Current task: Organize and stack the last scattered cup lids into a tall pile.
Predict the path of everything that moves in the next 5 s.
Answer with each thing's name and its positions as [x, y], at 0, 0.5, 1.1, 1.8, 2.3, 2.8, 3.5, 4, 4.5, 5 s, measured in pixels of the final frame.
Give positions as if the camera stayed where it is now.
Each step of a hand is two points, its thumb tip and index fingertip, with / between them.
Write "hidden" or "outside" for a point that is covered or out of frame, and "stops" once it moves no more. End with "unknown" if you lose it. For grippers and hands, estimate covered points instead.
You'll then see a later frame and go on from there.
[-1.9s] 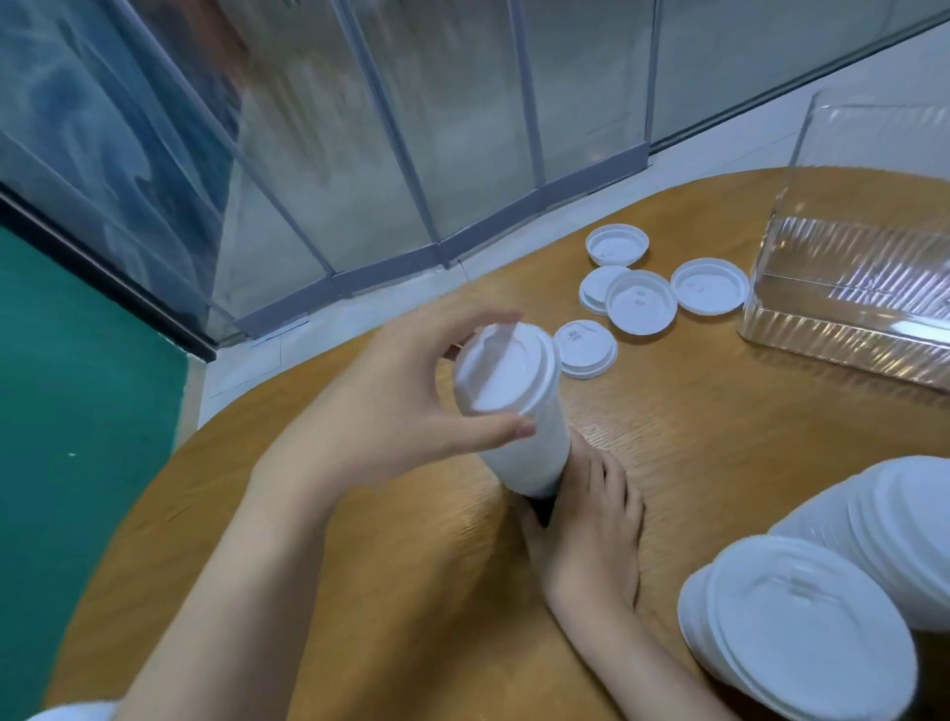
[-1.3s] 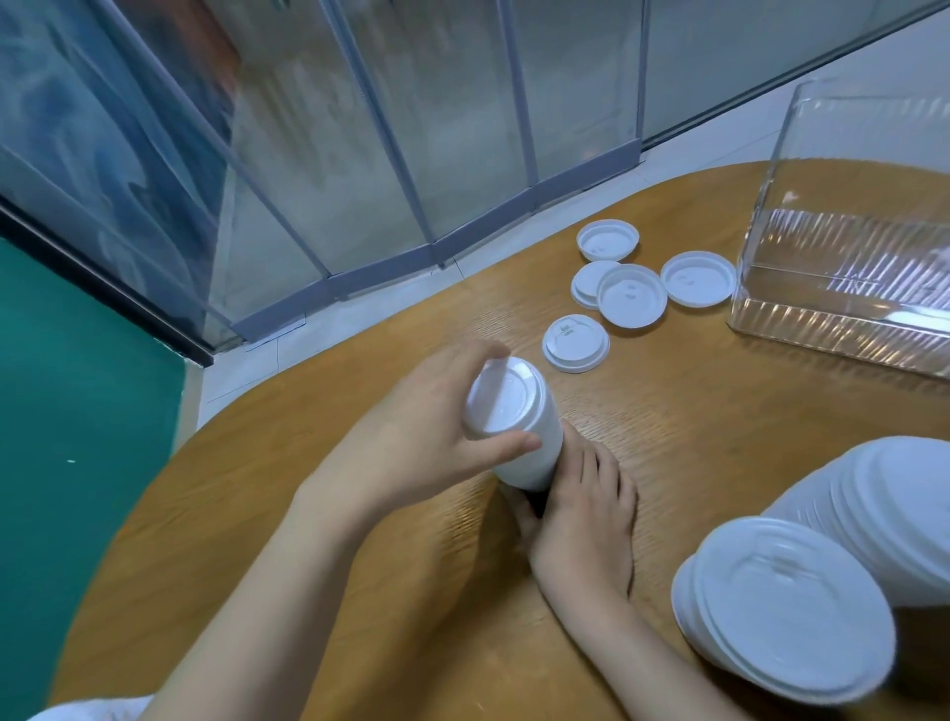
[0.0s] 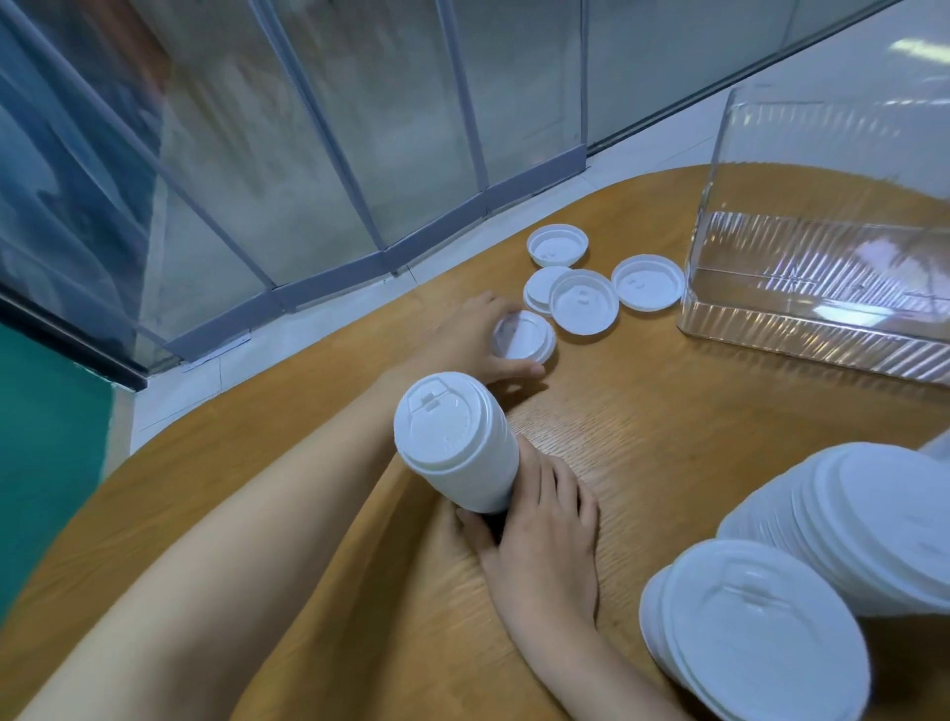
white cup lid: [524, 339] [429, 390] [448, 422] [436, 429] [436, 429] [436, 429] hidden hidden hidden hidden
white cup lid: [583, 302] [583, 302] [583, 302] [589, 302] [589, 323] [539, 282] [440, 416] stops
white cup lid: [546, 288] [546, 288] [546, 288] [546, 288] [546, 288] [546, 288] [546, 288] [546, 288] [546, 288] [517, 287]
left hand: [541, 370]/[522, 310] [474, 448]/[436, 343] [482, 477]/[457, 366] [587, 349]/[597, 269] [590, 358]/[617, 289] [563, 332]/[566, 231] [475, 461]/[419, 369] [458, 454]/[413, 334] [543, 318]/[520, 267] [532, 307]/[505, 273]

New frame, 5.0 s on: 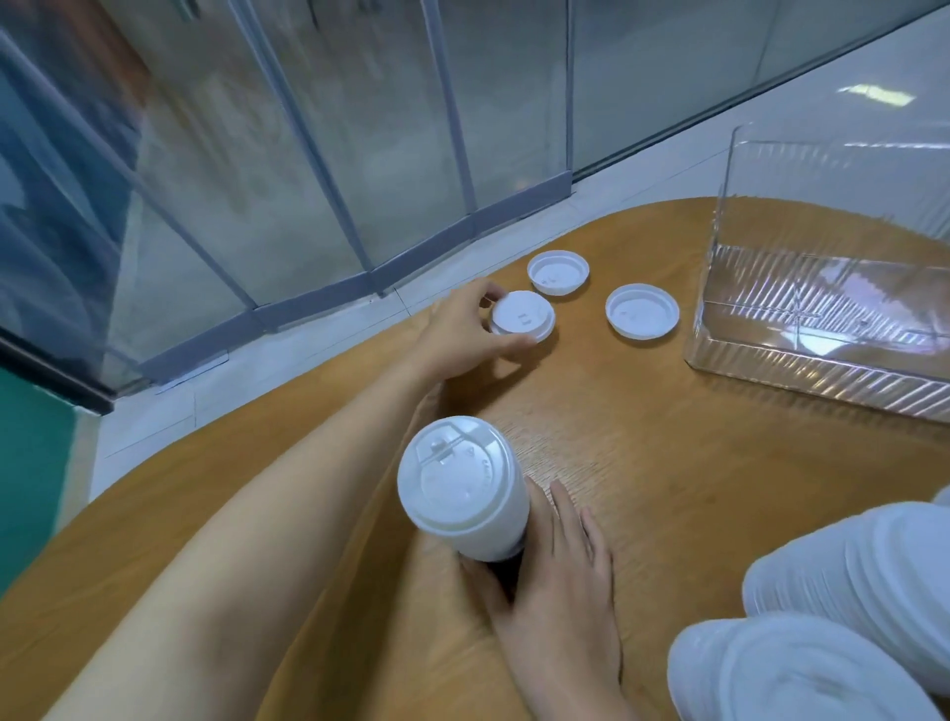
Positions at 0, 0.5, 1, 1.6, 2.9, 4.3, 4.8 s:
white cup lid: [522, 317] [460, 449] [462, 468] [464, 466] [464, 466] hidden hidden
white cup lid: [558, 272] [558, 272] [558, 272] [558, 272] [349, 470] [459, 466] [459, 466]
left hand: [540, 339]/[510, 302] [465, 512]/[422, 404] [477, 528]/[441, 432] [503, 325]/[498, 287] [329, 449]/[313, 449] [590, 323]/[572, 270] unknown

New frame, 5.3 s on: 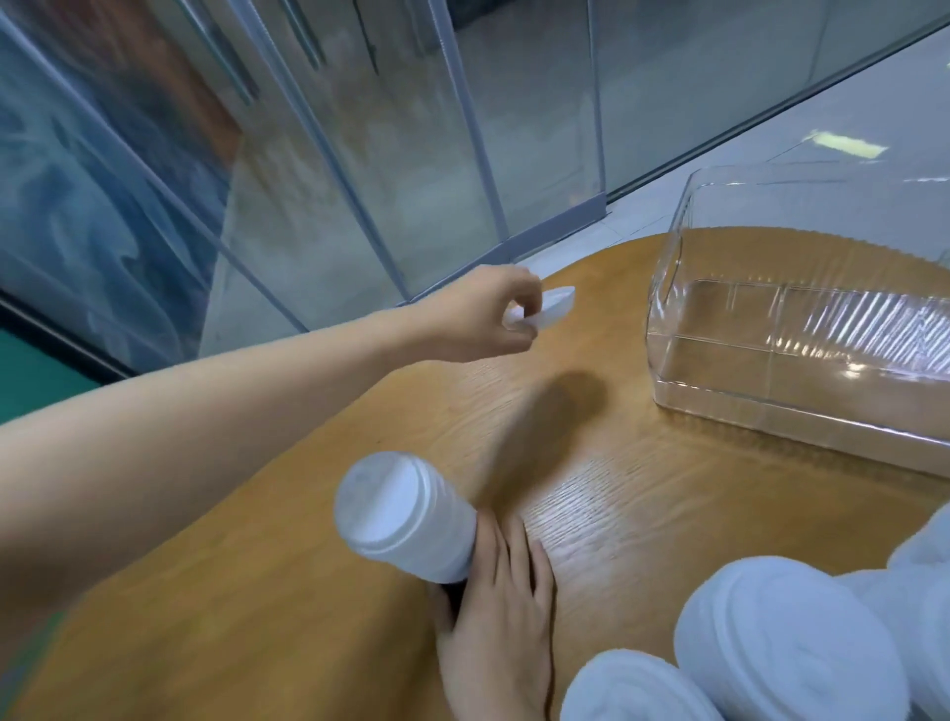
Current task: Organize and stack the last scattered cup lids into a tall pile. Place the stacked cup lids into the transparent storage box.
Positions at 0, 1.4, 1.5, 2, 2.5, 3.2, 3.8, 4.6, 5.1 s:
transparent storage box: [809, 320] [809, 320] [809, 320] [809, 320] [809, 320] [809, 320] [926, 324] [811, 356] [811, 356]

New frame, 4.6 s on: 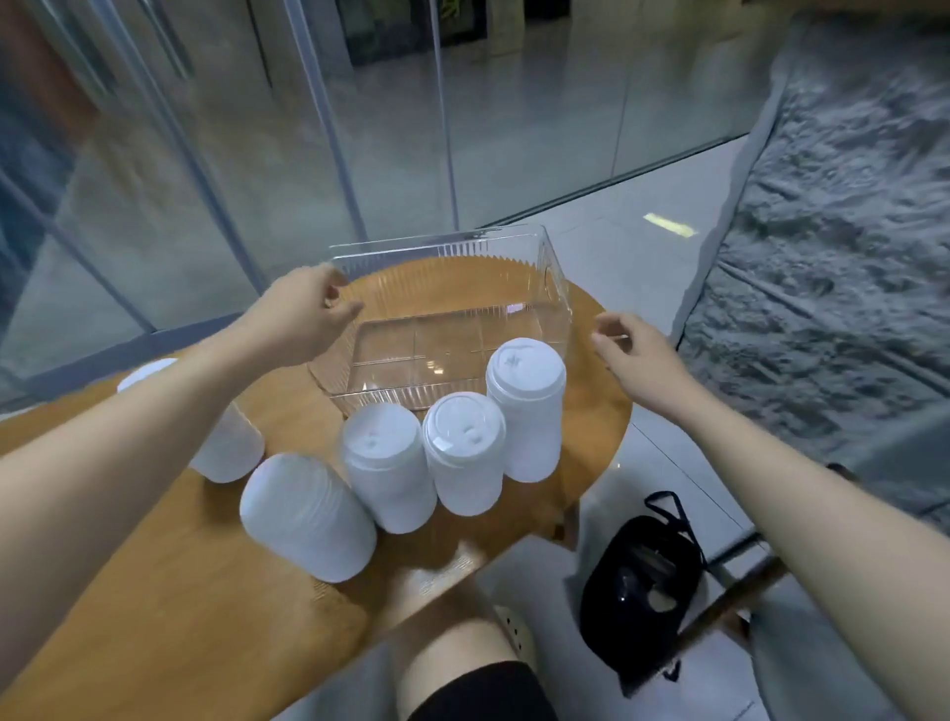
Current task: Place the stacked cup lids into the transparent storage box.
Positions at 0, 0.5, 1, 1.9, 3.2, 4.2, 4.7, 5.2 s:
tall stack of white lids: [527, 409] [527, 409] [534, 408] [398, 234] [353, 284] [357, 297] stops
stack of white lids: [465, 452] [465, 452] [465, 452] [465, 452] [465, 452] [471, 456] [468, 448] [484, 425]
left hand: [360, 299]/[344, 289] [555, 387]/[542, 322] [556, 387]/[540, 343] [407, 186]/[387, 158] [352, 255]/[329, 217] [489, 469]/[487, 387] [476, 454]/[479, 388] [490, 429]/[493, 356]
right hand: [594, 333]/[592, 320] [528, 487]/[545, 408] [528, 474]/[538, 422] [408, 320]/[420, 269] [388, 330]/[401, 284] [524, 506]/[518, 444] [470, 514]/[475, 455] [490, 492]/[494, 431]

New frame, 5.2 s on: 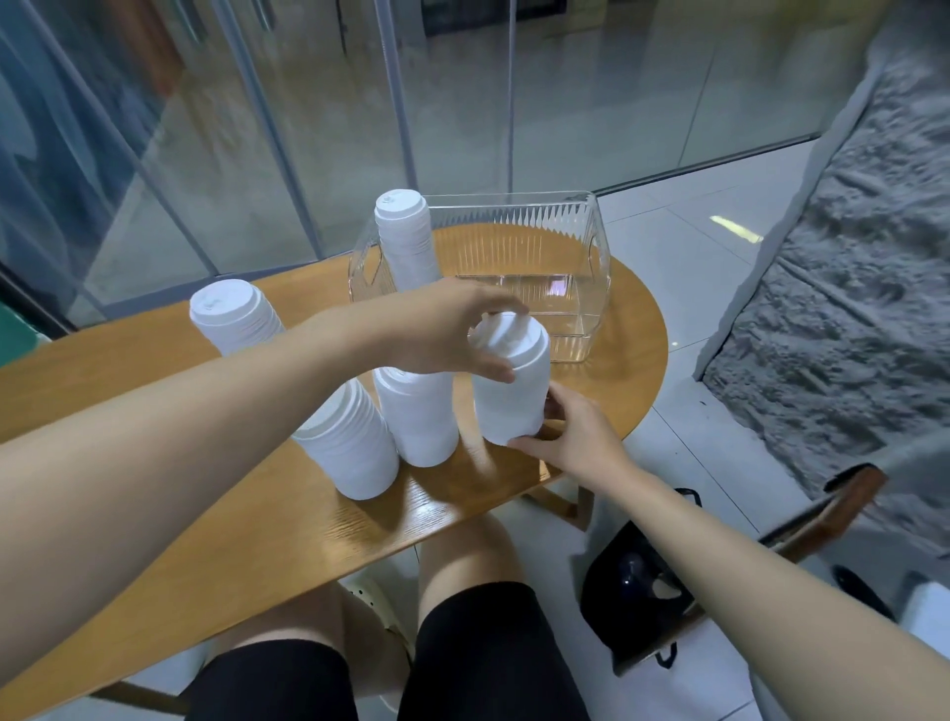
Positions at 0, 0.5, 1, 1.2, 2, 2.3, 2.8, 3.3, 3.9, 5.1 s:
stack of white lids: [511, 379] [502, 226] [472, 217] [467, 227] [462, 253] [459, 245] stops
stack of white lids: [417, 415] [417, 415] [417, 415] [417, 415] [417, 415] [417, 415] [417, 415] [423, 402] [429, 393] [524, 237]
left hand: [516, 371]/[528, 307] [508, 199]/[508, 145] [468, 191]/[470, 159] [463, 202]/[464, 176] [456, 225]/[461, 202] [450, 225]/[459, 186] [426, 283]/[429, 247] [421, 391]/[419, 331] [426, 379]/[427, 325] [520, 210]/[513, 194]
right hand: [508, 441]/[519, 386] [494, 301]/[513, 260] [468, 275]/[483, 240] [462, 276]/[475, 247] [457, 292]/[475, 265] [476, 293]/[504, 249] [512, 354]/[510, 332] [431, 472]/[443, 403] [433, 455]/[445, 401] [507, 287]/[536, 261]

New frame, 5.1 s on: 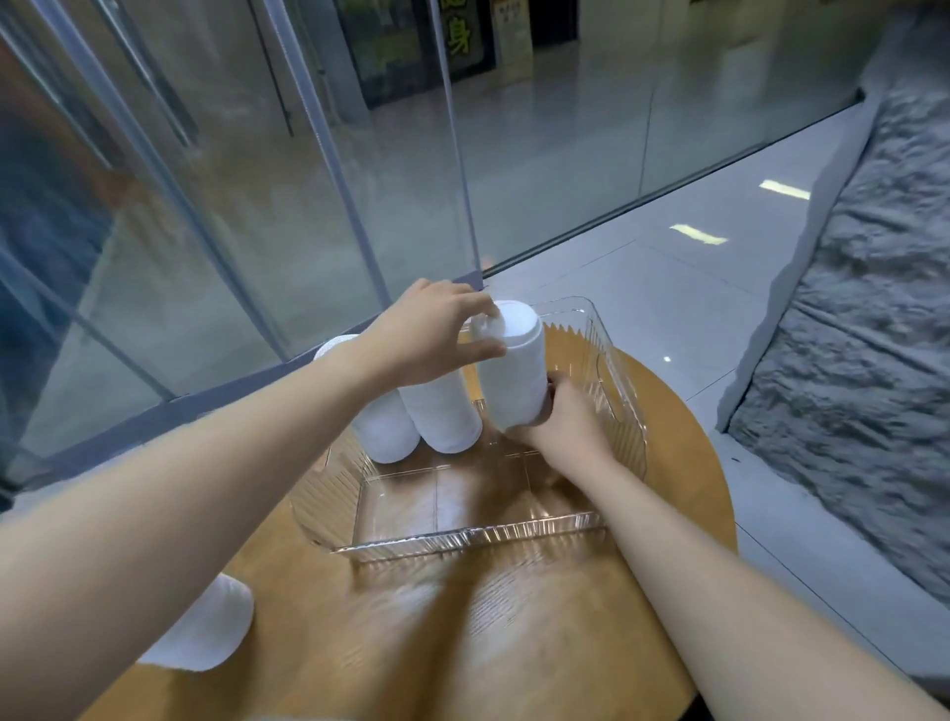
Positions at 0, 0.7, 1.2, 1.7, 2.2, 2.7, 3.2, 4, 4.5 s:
stack of white lids: outside outside outside outside outside [343, 450] [360, 452] [353, 468] [353, 468]
left hand: [504, 347]/[489, 322] [493, 373]/[492, 332] [382, 505]/[376, 429] outside outside/[285, 697] [304, 481]/[298, 390] [346, 448]/[342, 388] [271, 482]/[259, 417] [78, 637]/[63, 531]
right hand: [503, 433]/[533, 388] [497, 437]/[535, 392] [510, 598]/[497, 521] outside outside [362, 542]/[367, 464] [376, 520]/[378, 451] [376, 518]/[396, 435] outside/[248, 580]

